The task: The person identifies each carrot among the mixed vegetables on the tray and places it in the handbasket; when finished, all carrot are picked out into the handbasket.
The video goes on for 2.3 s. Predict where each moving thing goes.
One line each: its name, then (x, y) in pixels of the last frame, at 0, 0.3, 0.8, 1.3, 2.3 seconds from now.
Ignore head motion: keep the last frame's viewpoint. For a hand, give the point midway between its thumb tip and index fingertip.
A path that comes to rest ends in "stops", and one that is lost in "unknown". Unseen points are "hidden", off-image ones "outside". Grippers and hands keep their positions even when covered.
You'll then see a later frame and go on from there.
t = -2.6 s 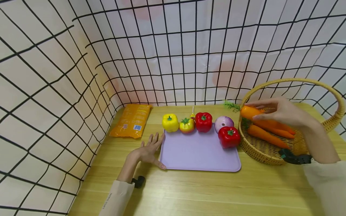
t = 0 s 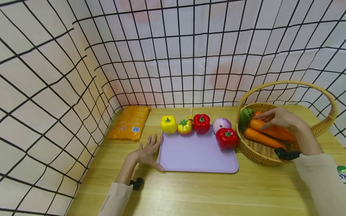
orange carrot with green leaves: (268, 129) (267, 129) (263, 132) (262, 137) (261, 137)
right hand: (257, 124) (258, 124) (254, 128) (253, 129) (252, 130)

